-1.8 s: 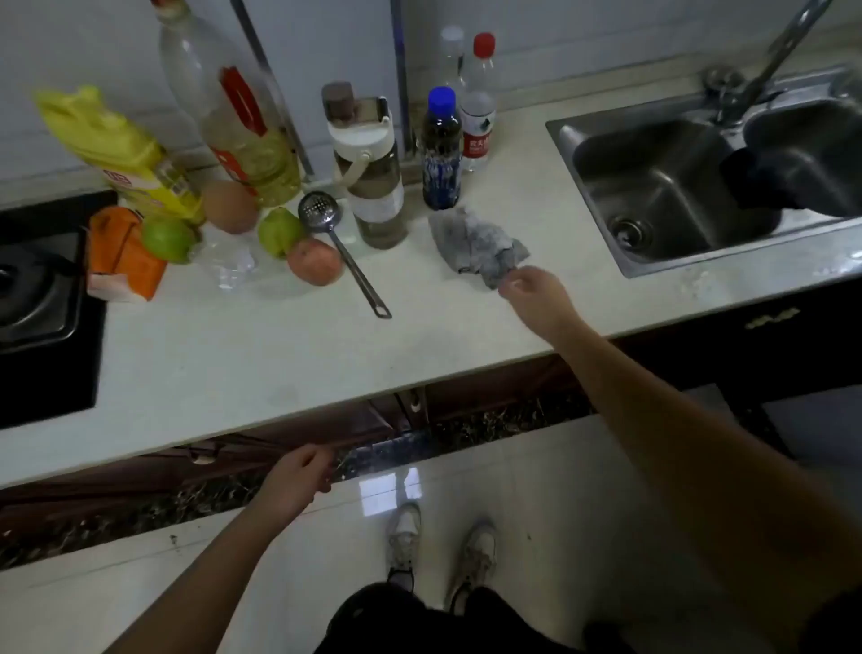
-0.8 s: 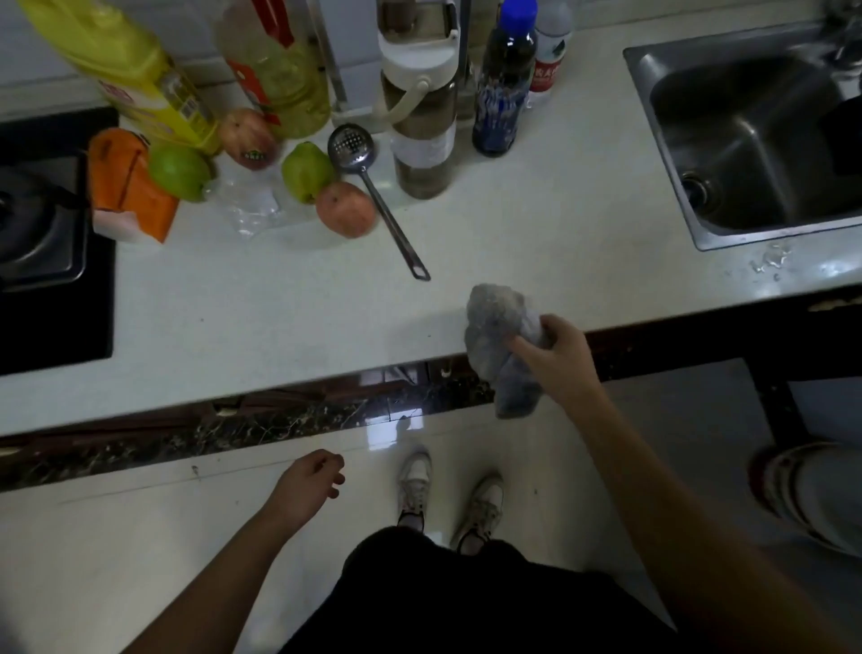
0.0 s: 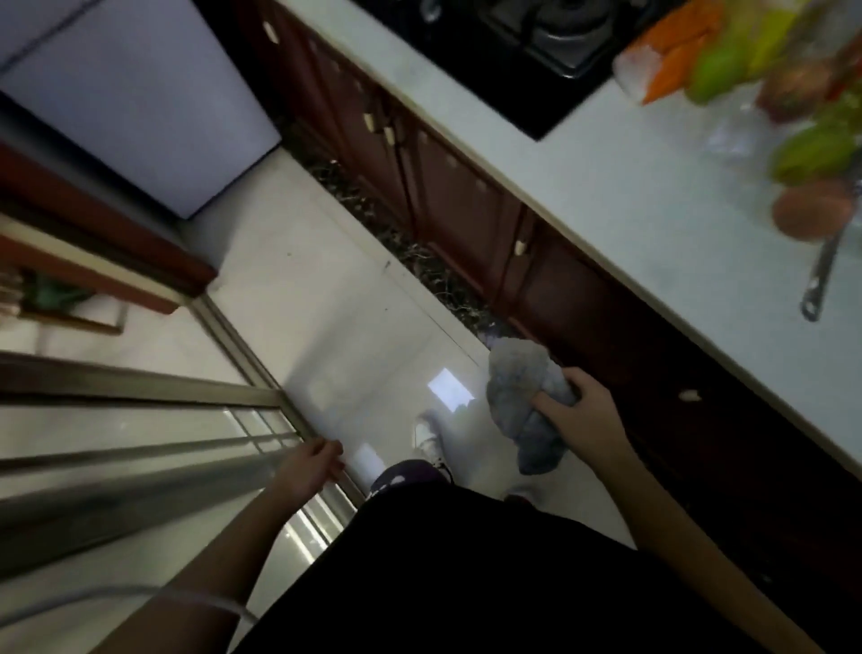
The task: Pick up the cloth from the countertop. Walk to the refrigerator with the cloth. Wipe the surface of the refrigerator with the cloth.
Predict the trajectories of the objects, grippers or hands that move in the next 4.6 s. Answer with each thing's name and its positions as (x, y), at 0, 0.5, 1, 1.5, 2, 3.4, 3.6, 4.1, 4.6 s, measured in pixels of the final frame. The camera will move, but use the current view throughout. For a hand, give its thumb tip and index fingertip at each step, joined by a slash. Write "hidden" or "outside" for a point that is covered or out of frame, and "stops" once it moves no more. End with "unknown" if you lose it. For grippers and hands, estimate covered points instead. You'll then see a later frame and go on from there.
gray cleaning cloth: (527, 402) (388, 287) (252, 165) (129, 101) (62, 21) outside hidden hidden outside
left hand: (335, 447)/(342, 462) (250, 358)/(257, 367) (199, 348)/(208, 351) (123, 266)/(132, 267) (40, 150)/(50, 156) outside outside outside outside
right hand: (529, 395)/(545, 395) (388, 280)/(400, 278) (244, 157)/(258, 155) (128, 97)/(142, 90) (60, 16)/(74, 13) outside unknown

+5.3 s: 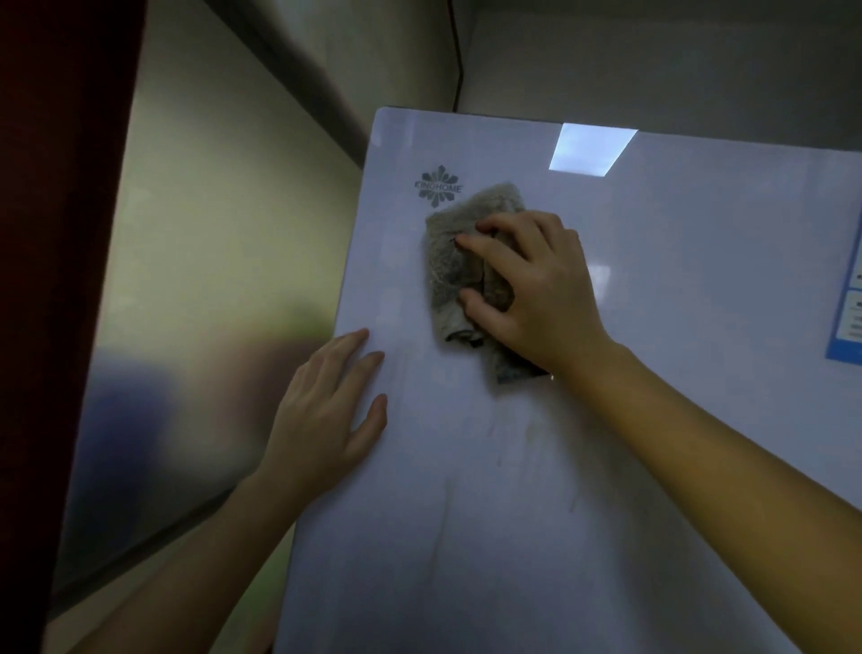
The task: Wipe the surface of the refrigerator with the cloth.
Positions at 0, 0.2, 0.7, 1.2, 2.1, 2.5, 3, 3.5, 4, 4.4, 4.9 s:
gray cleaning cloth: (478, 279) (439, 309) (432, 312) (411, 376) (494, 375) (524, 402) (571, 348) (558, 289) (577, 326) (601, 363) (658, 438)
left hand: (377, 393)/(370, 356) (373, 402)/(362, 366) (378, 418)/(364, 369) (371, 421)/(361, 372) (379, 428)/(366, 375) (405, 426)/(400, 376) (413, 420)/(406, 365) stops
right hand: (469, 287)/(472, 238) (435, 321)/(427, 274) (440, 317)/(415, 285) (421, 372)/(396, 352) (504, 380)/(496, 338) (537, 403)/(525, 366) (581, 348)/(576, 306) (569, 288)/(562, 244) (582, 326)/(585, 281) (606, 365)/(609, 319) (648, 440)/(671, 392)

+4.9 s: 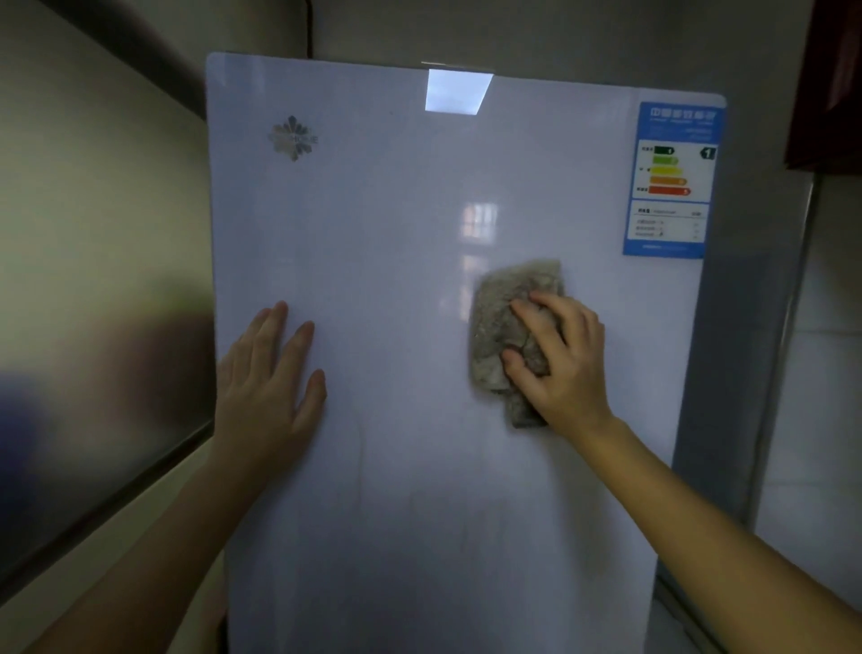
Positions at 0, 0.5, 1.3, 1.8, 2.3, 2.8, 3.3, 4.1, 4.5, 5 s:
gray cleaning cloth: (516, 338) (512, 382) (587, 374) (611, 373) (642, 321) (629, 351) (624, 393) (510, 396) (453, 484) (434, 444)
left hand: (314, 370)/(298, 324) (317, 369)/(298, 322) (448, 367)/(434, 327) (450, 368)/(435, 325) (448, 372)/(431, 326) (449, 372)/(431, 326) (449, 374)/(432, 327) (343, 429)/(326, 387) (291, 487)/(280, 442) (293, 488)/(283, 440)
right hand: (509, 342)/(521, 300) (510, 387)/(512, 346) (582, 378)/(589, 338) (609, 379)/(608, 340) (639, 330)/(642, 284) (624, 356)/(628, 314) (619, 395)/(622, 357) (511, 398)/(505, 364) (460, 486)/(442, 463) (443, 445)/(424, 418)

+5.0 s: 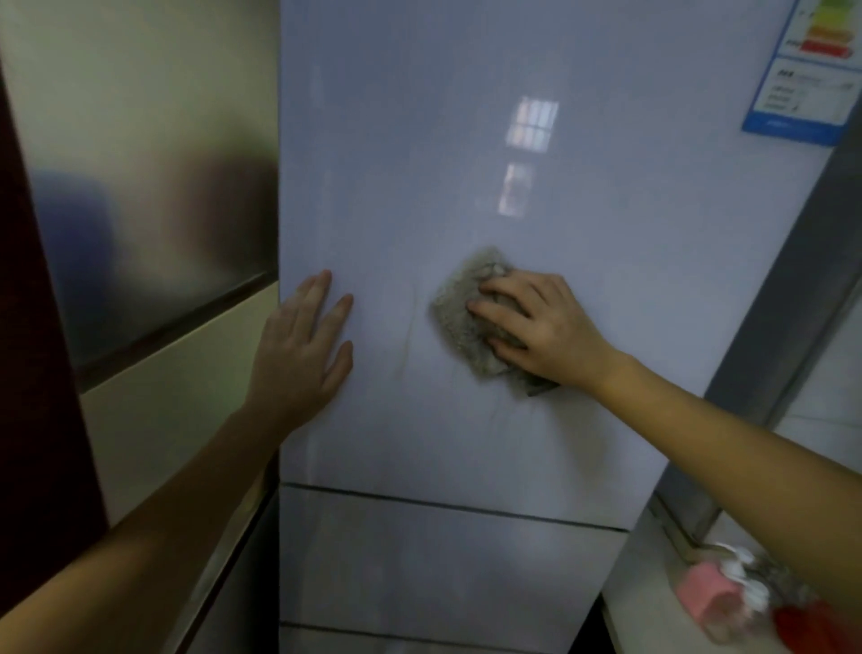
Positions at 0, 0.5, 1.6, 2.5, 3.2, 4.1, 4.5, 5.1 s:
gray cleaning cloth: (485, 318) (440, 357) (413, 351) (462, 406) (554, 433) (559, 411) (601, 445) (516, 465)
left hand: (347, 339)/(339, 294) (345, 341)/(337, 294) (343, 349)/(337, 310) (348, 354)/(341, 312) (441, 386)/(439, 344) (452, 387)/(441, 341) (452, 391)/(442, 347) (432, 440)/(424, 397)
right hand: (493, 321)/(480, 292) (453, 359)/(435, 337) (423, 352)/(408, 329) (469, 410)/(454, 390) (556, 436)/(539, 422) (555, 414)/(565, 383) (599, 447)/(617, 419) (515, 470)/(523, 439)

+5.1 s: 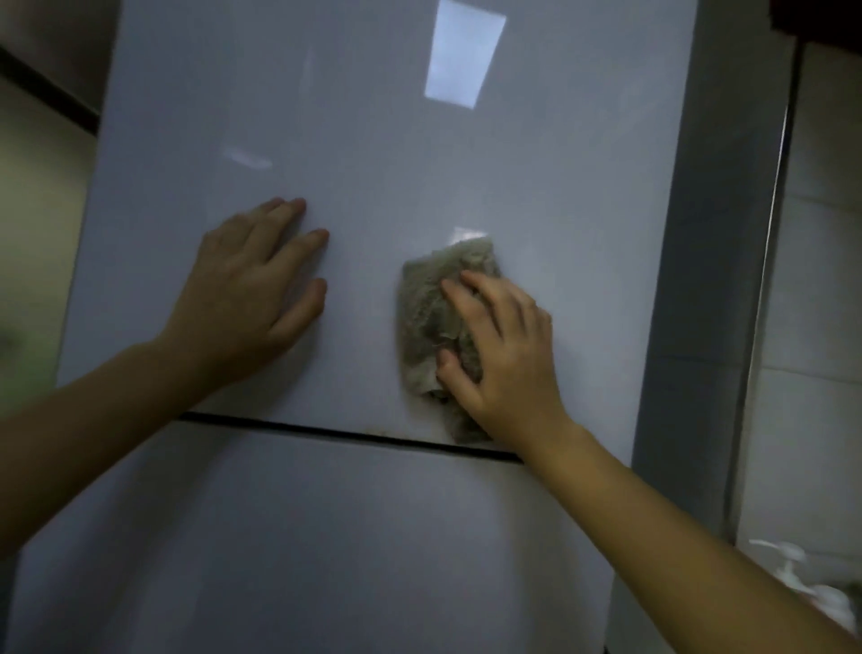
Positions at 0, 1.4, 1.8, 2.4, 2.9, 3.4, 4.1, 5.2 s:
gray cleaning cloth: (447, 332) (392, 472) (483, 492) (530, 492) (306, 445) (243, 404) (204, 411) (266, 461)
left hand: (318, 280)/(312, 231) (198, 447)/(200, 391) (224, 450)/(211, 390) (213, 451)/(202, 388) (133, 459)/(135, 399) (114, 478)/(122, 412) (114, 486)/(118, 418) (112, 508)/(118, 440)
right hand: (445, 343)/(451, 281) (397, 471)/(397, 418) (490, 489)/(490, 437) (527, 486)/(542, 436) (307, 449)/(303, 389) (247, 407)/(232, 352) (226, 411)/(184, 367) (287, 458)/(257, 414)

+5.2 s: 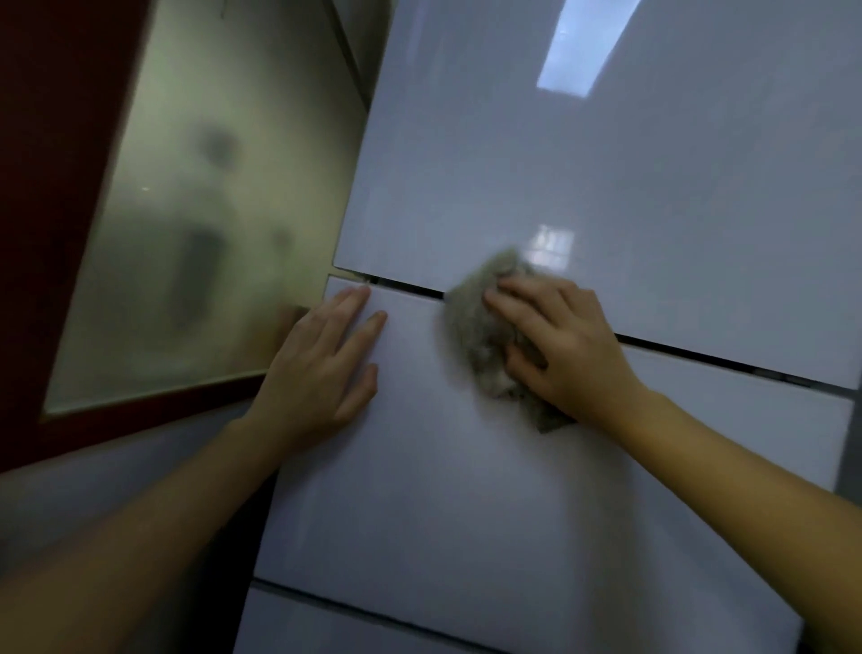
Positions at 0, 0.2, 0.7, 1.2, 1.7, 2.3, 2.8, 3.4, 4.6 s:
gray cleaning cloth: (497, 334) (552, 354) (544, 300) (470, 202) (465, 99) (503, 8) outside outside outside
left hand: (372, 360)/(372, 309) (374, 361)/(373, 309) (379, 347)/(375, 296) (377, 319)/(374, 272) (392, 196)/(384, 164) (411, 136)/(393, 121) (419, 71)/(397, 60) outside outside
right hand: (514, 335)/(496, 291) (567, 354)/(550, 310) (555, 302)/(545, 249) (478, 206)/(466, 155) (469, 104)/(460, 53) (512, 14)/outside outside outside outside

